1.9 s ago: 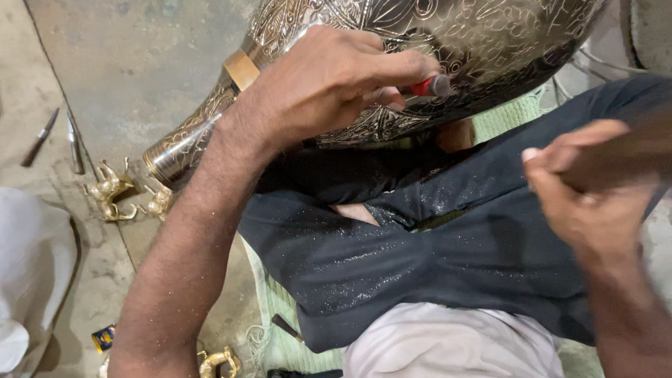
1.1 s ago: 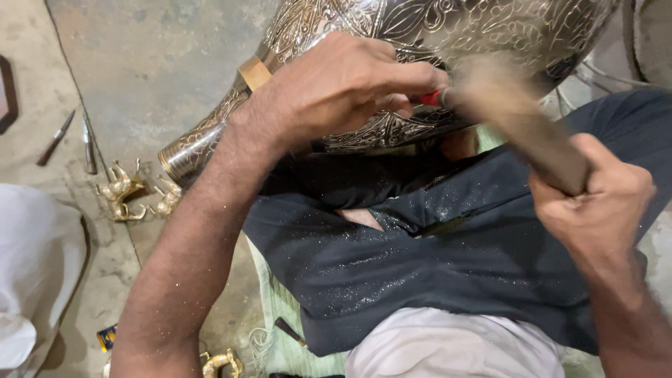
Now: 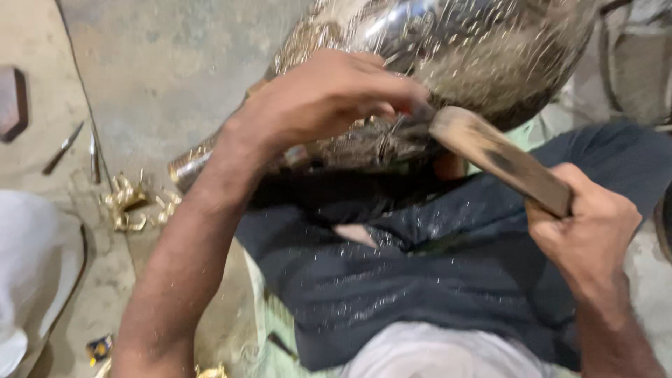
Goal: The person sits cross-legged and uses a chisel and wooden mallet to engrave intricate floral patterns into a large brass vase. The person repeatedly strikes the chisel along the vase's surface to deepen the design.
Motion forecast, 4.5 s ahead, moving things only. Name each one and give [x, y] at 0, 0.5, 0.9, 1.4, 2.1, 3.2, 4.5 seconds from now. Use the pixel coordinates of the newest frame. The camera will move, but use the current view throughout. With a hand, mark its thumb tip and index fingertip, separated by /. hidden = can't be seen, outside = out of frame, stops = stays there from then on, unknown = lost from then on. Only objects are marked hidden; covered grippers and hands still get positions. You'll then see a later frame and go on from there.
flat wooden mallet stick: [504, 163] outside outside [501, 20] [433, 21] [283, 97] [277, 57]
metal chisel with red band: [412, 107] [167, 226] [209, 221] [324, 90] [330, 93] hidden hidden
left hand: [384, 103]/[428, 93] [189, 221]/[176, 216] [229, 222]/[211, 207] [353, 89]/[328, 65] [353, 86]/[328, 71] [352, 111]/[352, 105] [353, 103]/[353, 96]
right hand: [538, 196]/[549, 192] [624, 193]/[657, 196] [608, 154]/[627, 135] [586, 88]/[588, 30] outside [480, 25]/outside [489, 16]/outside

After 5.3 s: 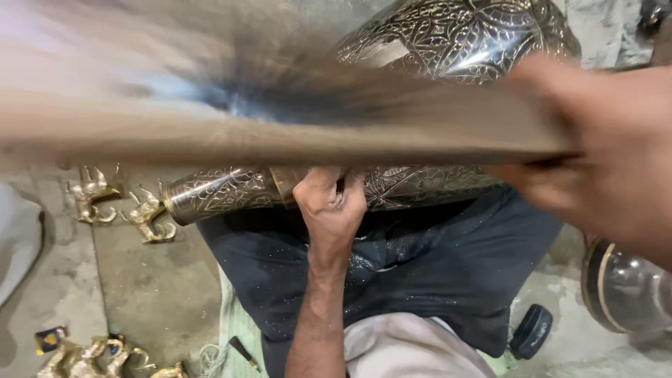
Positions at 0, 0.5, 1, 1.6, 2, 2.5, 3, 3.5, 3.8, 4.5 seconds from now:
flat wooden mallet stick: [304, 110] [335, 80] [449, 116] [350, 170] [323, 205] [374, 155] [430, 122] [438, 133] [408, 139] [343, 200]
metal chisel with red band: hidden [354, 152] [348, 170] hidden hidden hidden [339, 178] [332, 184] [337, 186] hidden
left hand: [355, 168]/[355, 162] [361, 163]/[360, 156] [364, 169]/[346, 149] [350, 180]/[348, 181] [351, 178]/[350, 171] [350, 176]/[347, 166] [357, 175]/[345, 165] [352, 177]/[327, 168] [354, 178]/[335, 171] [352, 182]/[344, 170]
right hand: [504, 165]/[500, 132] [492, 156]/[497, 135] [533, 148]/[526, 114] [527, 162]/[481, 120] [501, 163]/[459, 129] [508, 157]/[478, 123] [525, 148]/[514, 115] [510, 164]/[497, 124] [491, 162]/[477, 133] [459, 198]/[458, 177]

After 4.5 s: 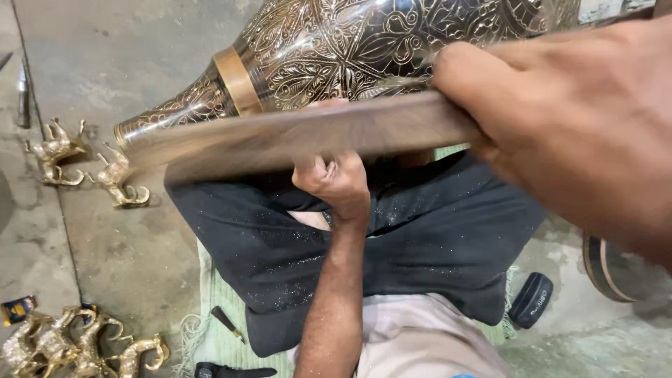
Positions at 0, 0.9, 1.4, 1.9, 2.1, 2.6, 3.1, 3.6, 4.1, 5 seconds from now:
flat wooden mallet stick: [320, 131] [354, 139] [408, 123] [405, 98] [427, 66] [365, 141] [387, 130] [356, 141] [351, 148] [306, 190]
metal chisel with red band: hidden [324, 118] [321, 128] [319, 136] [323, 122] [323, 120] [336, 114] [329, 118] [322, 124] [327, 132]
right hand: [464, 120]/[463, 90] [491, 94]/[493, 79] [519, 109]/[509, 84] [524, 93]/[518, 68] [513, 86]/[510, 63] [488, 117]/[485, 91] [503, 100]/[509, 90] [478, 135]/[471, 102] [477, 136]/[470, 105] [476, 145]/[474, 116]

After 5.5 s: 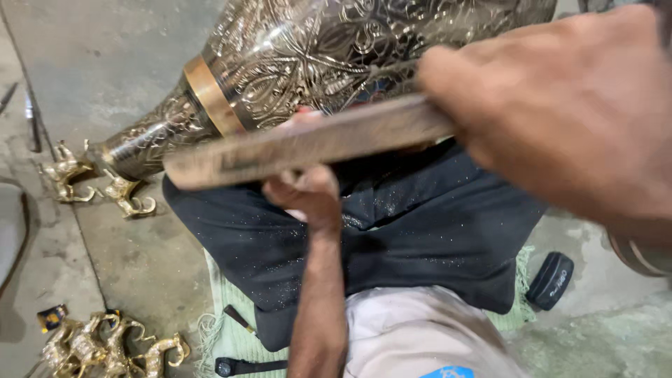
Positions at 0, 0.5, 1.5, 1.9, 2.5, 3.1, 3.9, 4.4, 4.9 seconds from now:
flat wooden mallet stick: [320, 140] [644, 156] [464, 95] [462, 44] [421, 54] [489, 23] [465, 76] [490, 68] [435, 33]
metal chisel with red band: [229, 190] [172, 235] [351, 59] [351, 54] [354, 61] [357, 67] [340, 63] [329, 60] [307, 75]
left hand: [295, 141]/[278, 127] [192, 230]/[179, 221] [336, 84]/[351, 31] [330, 83]/[349, 30] [335, 87]/[353, 45] [342, 95]/[357, 63] [351, 96]/[371, 67] [336, 84]/[345, 49] [324, 82]/[299, 46]
right hand: [464, 112]/[467, 89] [550, 172]/[569, 178] [500, 155]/[514, 122] [515, 97]/[533, 74] [519, 69]/[534, 39] [503, 76]/[506, 53] [567, 89]/[562, 60] [570, 107]/[577, 81] [561, 48]/[575, 12]

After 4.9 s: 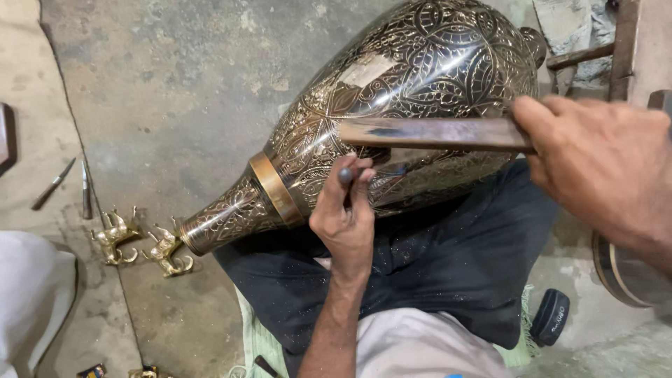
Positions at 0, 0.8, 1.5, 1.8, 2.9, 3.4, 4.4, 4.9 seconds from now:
flat wooden mallet stick: [441, 133] [332, 177] [350, 178] [391, 160] [385, 127] [424, 117] [334, 192] [312, 208]
metal chisel with red band: [352, 172] hidden hidden hidden [308, 177] [339, 181] hidden hidden
left hand: [363, 175]/[347, 154] [349, 187]/[354, 189] [353, 182]/[351, 179] [350, 185]/[355, 193] [338, 176]/[328, 164] [356, 175]/[331, 161] [348, 182]/[336, 170] [348, 180]/[346, 164]
right hand: [535, 149]/[541, 126] [459, 144]/[449, 121] [449, 123]/[451, 106] [470, 132]/[464, 109] [481, 123]/[490, 106] [505, 151]/[500, 107] [433, 171]/[424, 143] [433, 155]/[436, 133]

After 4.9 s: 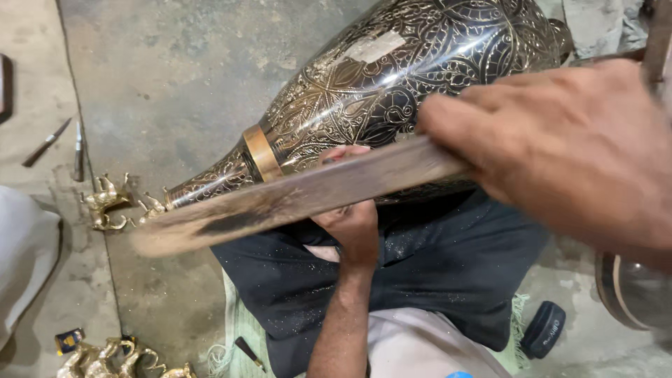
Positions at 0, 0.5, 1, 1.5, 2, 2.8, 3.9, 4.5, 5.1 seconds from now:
flat wooden mallet stick: [315, 192] [381, 165] [374, 160] [424, 129] [410, 148] [305, 195] [369, 116] [290, 192] [326, 176]
left hand: [354, 167]/[355, 149] [359, 171]/[346, 149] [361, 175]/[352, 151] [359, 171]/[353, 168] [365, 162]/[355, 160] [360, 174]/[356, 158] [361, 163]/[345, 150] [348, 165]/[337, 151] [366, 167]/[356, 150]
right hand: [455, 148]/[460, 124] [500, 150]/[483, 122] [525, 150]/[500, 105] [566, 117]/[548, 94] [541, 124]/[529, 103] [495, 162]/[478, 130] [494, 158]/[502, 115] [475, 191]/[464, 140] [478, 172]/[477, 133]

